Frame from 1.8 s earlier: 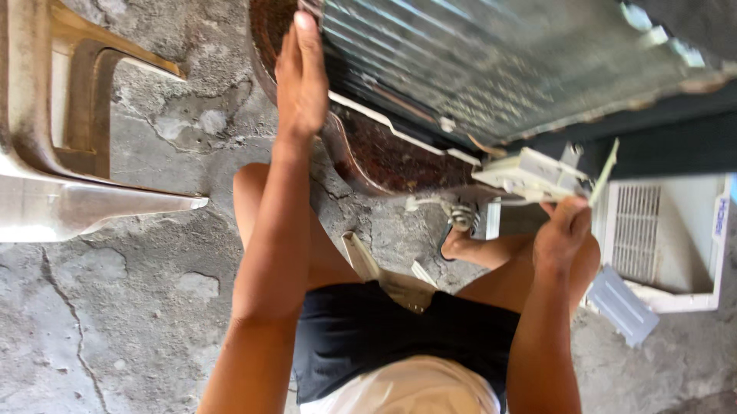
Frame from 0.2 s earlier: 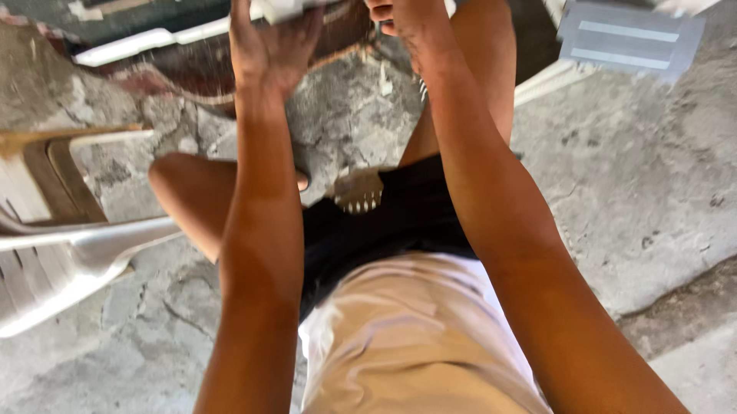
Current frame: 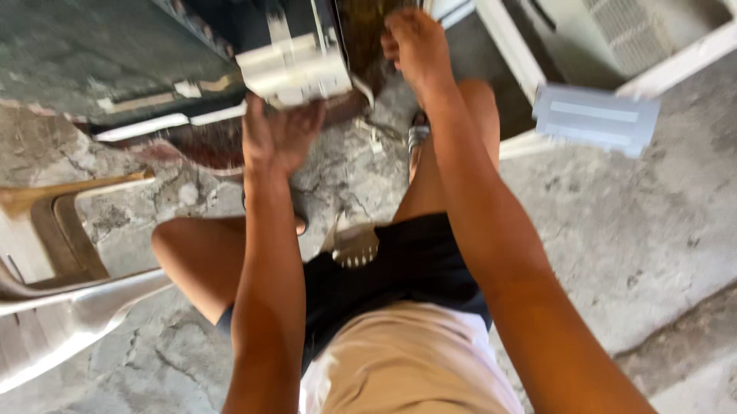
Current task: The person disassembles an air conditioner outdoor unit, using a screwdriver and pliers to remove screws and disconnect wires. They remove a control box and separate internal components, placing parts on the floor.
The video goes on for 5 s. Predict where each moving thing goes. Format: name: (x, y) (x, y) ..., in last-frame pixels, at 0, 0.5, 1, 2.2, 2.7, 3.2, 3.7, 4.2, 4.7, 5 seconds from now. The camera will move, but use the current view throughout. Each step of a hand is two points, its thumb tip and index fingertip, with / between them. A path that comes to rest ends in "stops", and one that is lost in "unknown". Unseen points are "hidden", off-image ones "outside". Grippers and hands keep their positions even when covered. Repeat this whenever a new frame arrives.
control box with white knob panel: (295, 69) (306, 64) (305, 60) hidden (313, 47) (308, 21) (305, 14) (307, 19) (313, 26) (316, 24)
red screwdriver: hidden hidden hidden (332, 100) (330, 102) (327, 99) (330, 124) (325, 99) (338, 135) (341, 135)
left hand: (252, 83)/(305, 86) (251, 77)/(304, 78) (246, 78)/(307, 82) (322, 69)/(325, 54) (322, 71)/(327, 55) (319, 66)/(325, 55) (313, 55)/(321, 47) (319, 62)/(328, 57) (316, 61)/(338, 65) (326, 63)/(339, 73)

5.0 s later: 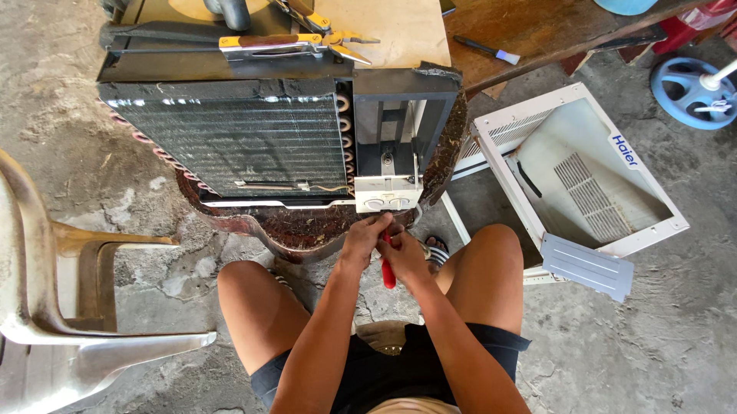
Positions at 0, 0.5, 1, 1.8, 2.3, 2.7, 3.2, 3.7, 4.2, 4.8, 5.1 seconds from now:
control box with white knob panel: (387, 193) (382, 198) (386, 198) (385, 202) (385, 205) (384, 206) (385, 206) (385, 203) (385, 204) (383, 207) (383, 210)
red screwdriver: (387, 265) (386, 247) (388, 247) (389, 271) (388, 253) (389, 252) (385, 275) (389, 271) (393, 272) (393, 277) (392, 287)
left hand: (388, 216)/(393, 223) (381, 218)/(391, 225) (387, 221)/(396, 227) (385, 221)/(393, 227) (389, 228)/(392, 232) (389, 228)/(395, 232) (380, 229)/(393, 234) (379, 226)/(392, 225) (377, 223)/(383, 219) (377, 229)/(386, 227) (374, 235)/(383, 234)
right hand: (379, 241)/(387, 246) (378, 251)/(373, 256) (382, 247)/(384, 252) (391, 247)/(377, 250) (382, 252)/(384, 245) (383, 253)/(377, 262) (388, 258)/(377, 266) (391, 250)/(376, 259) (395, 250)/(386, 257) (384, 252)/(391, 256) (382, 264)/(391, 268)

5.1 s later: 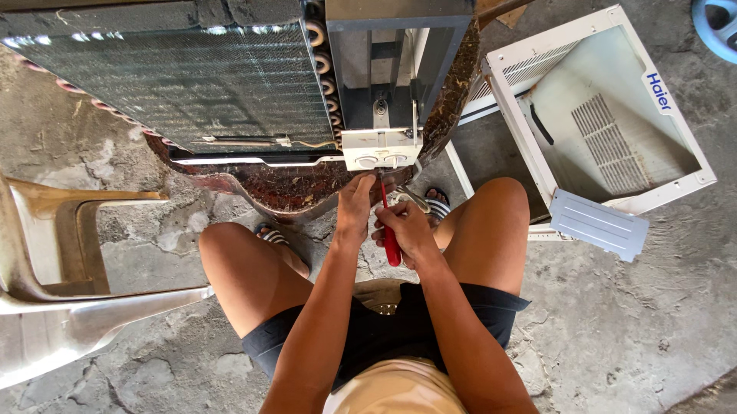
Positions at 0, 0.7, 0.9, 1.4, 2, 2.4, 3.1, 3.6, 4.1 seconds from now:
control box with white knob panel: (381, 148) (378, 145) (378, 145) (379, 150) (383, 164) (381, 170) stops
red screwdriver: (389, 233) (447, 209) (410, 203) (419, 178) (422, 201) (420, 206) (429, 212) (446, 189) (465, 154)
left hand: (371, 176)/(381, 175) (324, 172)/(333, 169) (334, 169)/(341, 167) (333, 166)/(337, 163) (337, 184)/(342, 184) (334, 185)/(340, 186) (324, 190)/(325, 188) outside outside
right hand: (379, 209)/(389, 212) (443, 183)/(429, 190) (430, 146)/(423, 147) (416, 147)/(409, 139) (421, 168)/(413, 162) (401, 179)/(409, 171) (410, 189)/(412, 185) (440, 151)/(432, 153) (463, 115)/(456, 118)

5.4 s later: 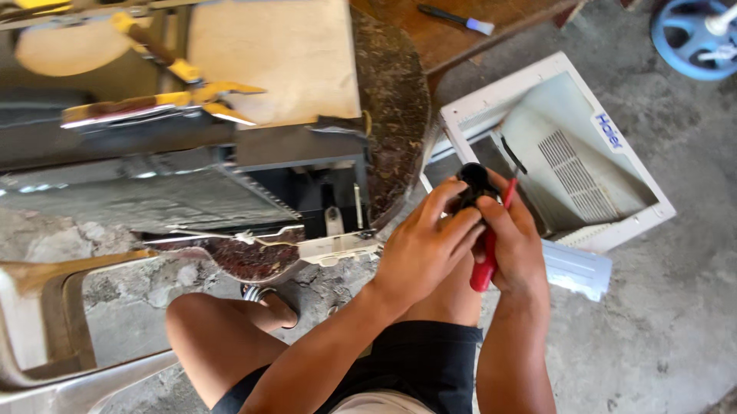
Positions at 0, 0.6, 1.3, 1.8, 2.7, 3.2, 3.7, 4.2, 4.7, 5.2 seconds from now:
air conditioner unit: (196, 115) (196, 115) (167, 156) (118, 157) (155, 171) stops
control box with white knob panel: (336, 237) (336, 237) (336, 237) (336, 237) (201, 261) (206, 264) (200, 267) (210, 272) (228, 269) (227, 269)
red screwdriver: (492, 241) (432, 161) (400, 161) (320, 196) (349, 157) (331, 158) stops
black plastic cup-shaped part: (472, 186) (415, 131) (358, 101) stops
left hand: (480, 229)/(474, 209) (375, 315)/(375, 312) (66, 269)/(21, 256) (73, 206)/outside (248, 275)/(141, 262) (254, 268)/(151, 272) (248, 279)/(146, 271) (264, 285)/(157, 279) (275, 277)/(181, 289) (269, 276)/(170, 297)
right hand: (489, 197)/(479, 171) (421, 125)/(423, 122) (375, 147)/(375, 132) (283, 204)/(290, 166) (340, 144)/(343, 123) (308, 179)/(305, 161) (262, 251)/(260, 253) (268, 251)/(269, 256) (281, 248)/(281, 253) (271, 242)/(273, 249)

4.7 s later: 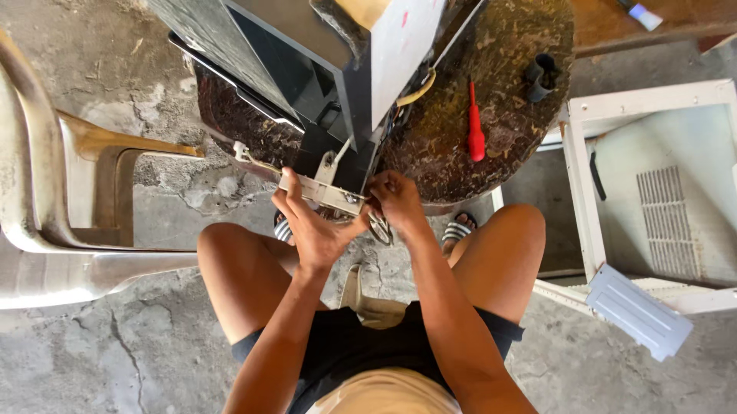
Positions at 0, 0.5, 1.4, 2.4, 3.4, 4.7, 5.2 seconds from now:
control box with white knob panel: (326, 178) (326, 177) (322, 173) (341, 180) (390, 180) (354, 207) (321, 207)
left hand: (369, 209)/(286, 175) (365, 206)/(278, 177) (355, 207)/(274, 166) (375, 218)/(309, 189) (226, 191)/(230, 187) (313, 168)/(319, 156) (309, 168)/(329, 169)
right hand: (373, 184)/(370, 189) (369, 173)/(366, 181) (333, 140)/(339, 163) (360, 178)/(367, 161) (395, 155)/(391, 162) (378, 183)/(385, 186) (358, 177)/(370, 179)

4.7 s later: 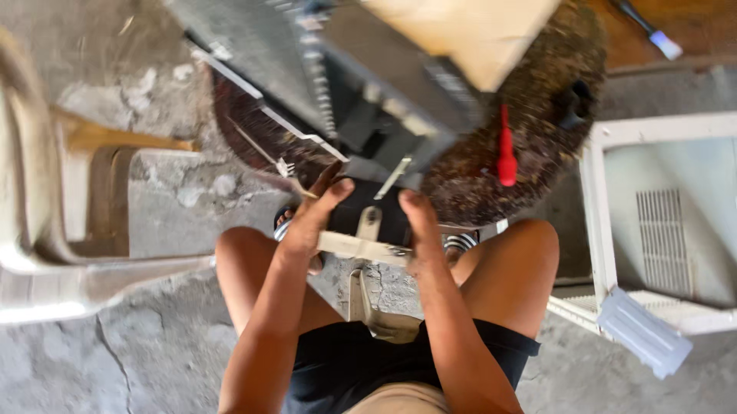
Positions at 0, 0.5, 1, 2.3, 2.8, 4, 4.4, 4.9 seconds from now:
air conditioner unit: (380, 63) (380, 63) (380, 63) (380, 63) (380, 63) (380, 63) (389, 49) (402, 34)
control box with white knob panel: (371, 216) (352, 220) (395, 228) (451, 233) (480, 234) (475, 188) (468, 189) (462, 186)
left hand: (343, 185)/(343, 166) (339, 185)/(354, 182) (378, 227)/(376, 212) (443, 259)/(411, 218) (479, 265)/(428, 223) (435, 248)/(416, 226) (468, 108)/(384, 81) (459, 97)/(425, 86)
right hand: (402, 195)/(403, 195) (390, 195)/(393, 190) (429, 219)/(424, 204) (474, 209)/(450, 202) (523, 211)/(501, 210) (515, 181)/(496, 188) (511, 185)/(490, 180) (506, 184)/(492, 177)

